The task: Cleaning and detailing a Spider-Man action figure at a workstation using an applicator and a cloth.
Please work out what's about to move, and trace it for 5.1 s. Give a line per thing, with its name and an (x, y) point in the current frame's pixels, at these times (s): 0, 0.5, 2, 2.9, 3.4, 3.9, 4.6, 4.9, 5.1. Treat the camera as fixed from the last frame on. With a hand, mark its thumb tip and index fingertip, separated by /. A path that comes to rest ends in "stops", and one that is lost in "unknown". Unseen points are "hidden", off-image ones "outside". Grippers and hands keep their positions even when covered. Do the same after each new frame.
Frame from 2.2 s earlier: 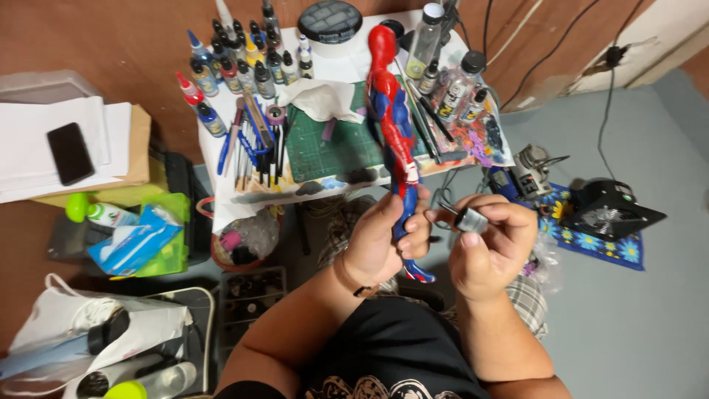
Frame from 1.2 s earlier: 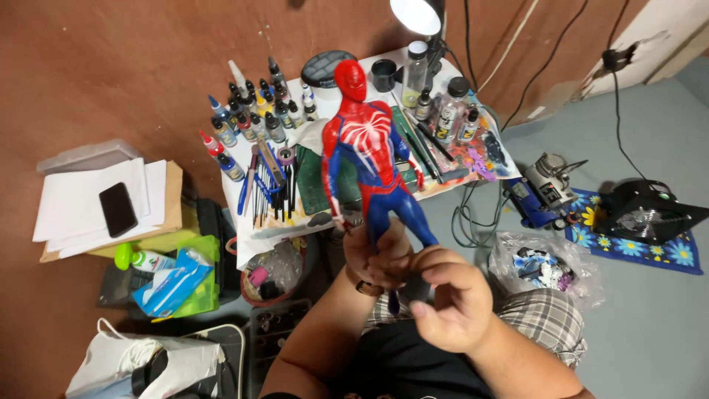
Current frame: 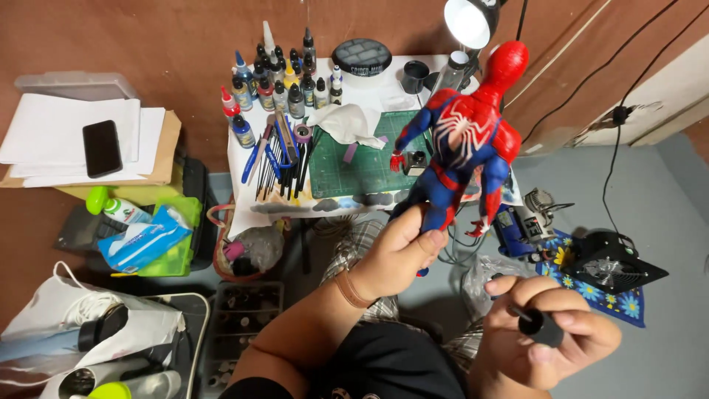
Spider-Man action figure: (452, 172) (473, 196) (485, 200) (482, 207) (499, 229) (495, 220) (501, 224) stops
black applicator brush cap: (538, 326) (504, 330) (514, 279) (580, 288) (564, 288) (550, 288) (511, 269) stops
left hand: (441, 235)/(446, 232) (452, 247)/(449, 235) (442, 234)/(417, 235) (441, 238)/(424, 221) (450, 253)/(433, 237) (449, 246)/(432, 229) (452, 245)/(431, 240) stops
right hand: (540, 344)/(566, 326) (502, 349)/(524, 327) (511, 290)/(540, 280) (585, 308)/(604, 289) (574, 246)/(585, 228) (547, 301)/(578, 293) (489, 260)/(516, 251) (489, 259)/(514, 255) (489, 261)/(512, 260)

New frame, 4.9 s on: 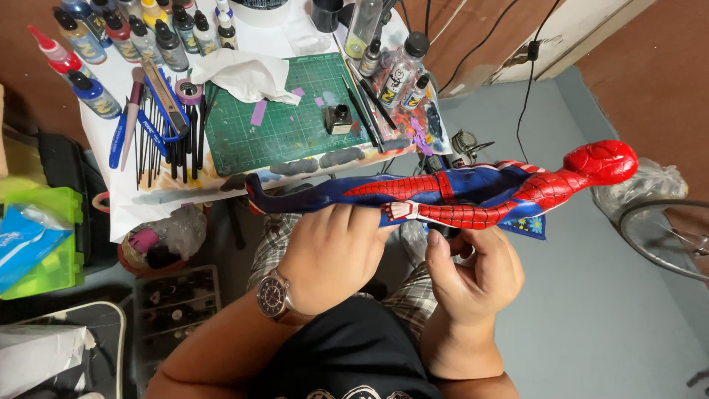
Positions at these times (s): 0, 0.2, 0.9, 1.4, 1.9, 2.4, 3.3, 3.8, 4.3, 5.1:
Spider-Man action figure: (445, 192) (447, 194) (425, 181) (426, 197) (419, 222) (340, 120) (323, 106) (201, 132) (118, 115) (315, 175)
black applicator brush cap: (455, 242) (457, 244) (471, 249) (602, 349) (593, 277) (490, 179) (385, 139) (329, 118) (342, 108) (342, 108)
white tissue cloth: (246, 74) (246, 74) (246, 74) (246, 74) (246, 74) (246, 74) (246, 74) (246, 74) (261, 73) (374, 244)
left hand: (391, 224)/(370, 218) (390, 224)/(370, 219) (383, 219)/(358, 219) (369, 205)/(373, 181) (364, 218)/(368, 199) (334, 162)/(327, 185) (317, 156)/(302, 143) (225, 185)/(237, 196) (130, 163)/(148, 186) (295, 202)/(315, 192)
right hand: (433, 231)/(458, 223) (433, 233)/(456, 229) (469, 263)/(505, 251) (646, 370)/(635, 339) (600, 298)/(631, 276) (510, 190)/(514, 181) (332, 116)/(334, 89) (320, 123)/(319, 106) (261, 79)/(260, 61) (387, 234)/(384, 226)

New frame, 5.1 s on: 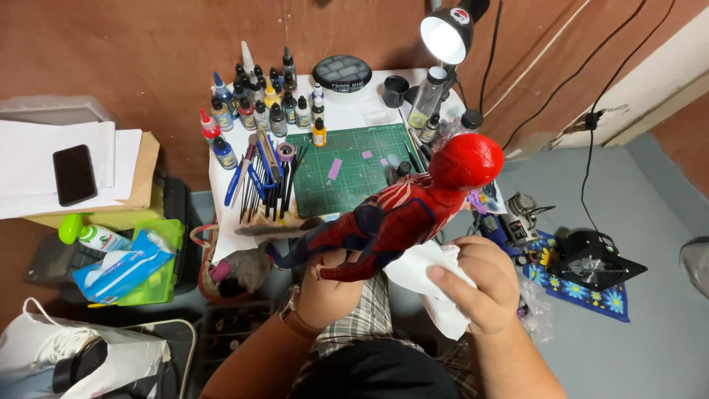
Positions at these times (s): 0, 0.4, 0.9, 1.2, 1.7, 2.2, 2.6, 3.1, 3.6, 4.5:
Spider-Man action figure: (385, 219) (406, 216) (405, 202) (421, 204) (424, 202) (428, 192) (422, 189) (431, 199) (433, 201) (441, 209)
white tissue cloth: (430, 279) (472, 267) (453, 235) (455, 228) (445, 227) (434, 225) (482, 241) (493, 248) (471, 249) (461, 263)
left hand: (368, 239)/(384, 233) (384, 231)/(399, 229) (387, 231)/(398, 222) (394, 237)/(394, 243) (400, 246)/(391, 246) (406, 240)/(397, 226) (399, 240)/(394, 220) (408, 249)/(400, 236) (411, 246)/(401, 232) (410, 256)/(404, 244)
right hand: (441, 273)/(439, 264) (464, 246)/(475, 273) (464, 236)/(456, 215) (439, 233)/(449, 239) (426, 223)/(419, 232) (437, 229)/(428, 222) (476, 242)/(477, 241) (466, 237)/(488, 240) (458, 227)/(457, 227) (442, 248)/(443, 229)

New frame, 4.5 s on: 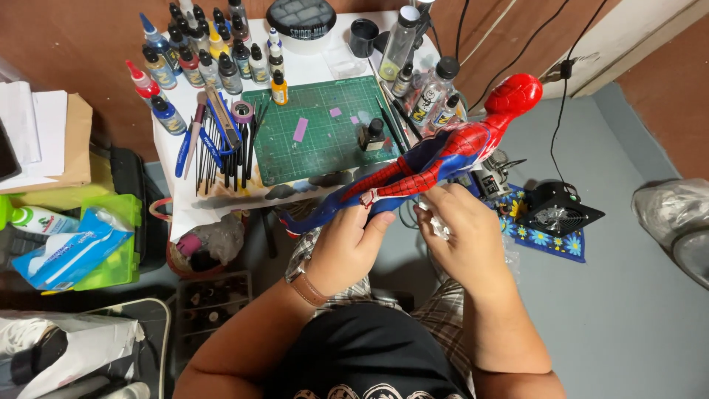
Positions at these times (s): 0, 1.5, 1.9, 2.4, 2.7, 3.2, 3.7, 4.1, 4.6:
Spider-Man action figure: (415, 166) (425, 189) (425, 191) (426, 191) (422, 190) (418, 191) (421, 183) (425, 184) (419, 176)
white tissue cloth: (438, 224) (435, 234) (433, 234) (431, 237) (436, 238) (458, 242) (447, 238) (426, 236) (444, 234)
left hand: (384, 219)/(377, 206) (378, 226)/(380, 226) (381, 224)/(382, 222) (382, 225)/(383, 224) (381, 223)/(378, 235) (387, 218)/(390, 226) (405, 198)/(400, 215) (405, 216)/(392, 218) (400, 215)/(387, 203)
right hand: (417, 209)/(418, 189) (419, 216)/(428, 217) (420, 221)/(433, 222) (418, 223)/(430, 219) (422, 221)/(425, 215) (436, 225)/(438, 215) (434, 215)/(428, 211) (415, 217)/(427, 214) (431, 212)/(429, 204)

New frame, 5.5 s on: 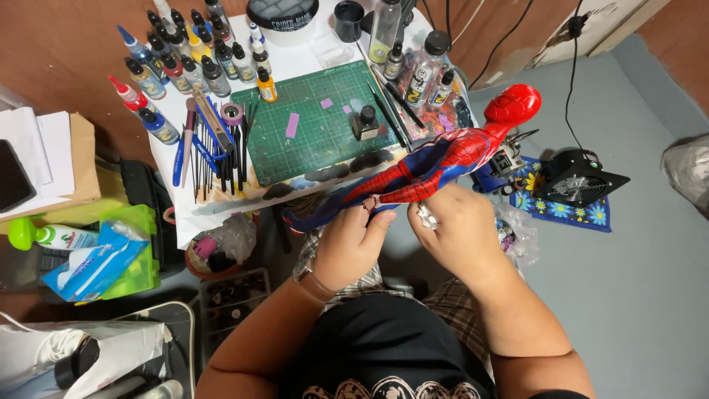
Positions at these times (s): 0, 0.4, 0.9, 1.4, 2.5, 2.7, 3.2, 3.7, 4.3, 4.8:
Spider-Man action figure: (412, 172) (405, 162) (415, 167) (402, 161) (417, 165) (414, 168) (405, 163) (398, 161) (356, 146) (348, 127)
white tissue cloth: (427, 217) (448, 223) (423, 218) (442, 208) (423, 209) (410, 215) (416, 217) (408, 214) (423, 195) (463, 214)
left hand: (395, 212)/(383, 197) (384, 208)/(373, 197) (393, 210)/(386, 195) (389, 205)/(380, 178) (387, 206)/(386, 218) (390, 207)/(390, 216) (385, 210)/(386, 224) (385, 205)/(385, 226) (359, 200)/(376, 200) (338, 192)/(384, 192)
right hand: (414, 198)/(423, 210) (430, 204)/(423, 195) (414, 198)/(417, 202) (448, 194)/(441, 183) (420, 191)/(429, 187) (410, 183)/(420, 180) (421, 205)/(421, 196) (406, 200)/(405, 183) (424, 197)/(429, 179) (461, 220)/(471, 210)

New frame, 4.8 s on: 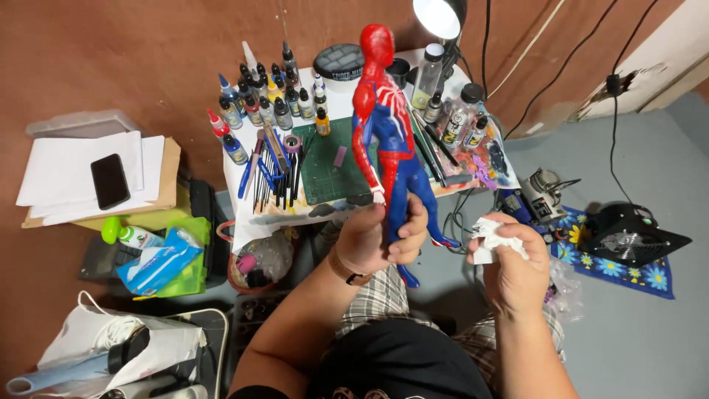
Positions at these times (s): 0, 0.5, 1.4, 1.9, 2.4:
Spider-Man action figure: (395, 153) (402, 143) (415, 148) (416, 152) (409, 150)
white tissue cloth: (494, 241) (542, 263) (428, 211) (429, 208) (443, 215)
left hand: (382, 204)/(422, 209) (385, 196)/(414, 210) (398, 193)/(417, 225) (408, 199)/(430, 221) (410, 200)/(436, 208)
right hand: (492, 247)/(502, 237) (543, 265)/(562, 245) (422, 214)/(439, 216) (421, 205)/(440, 215) (430, 207)/(451, 223)

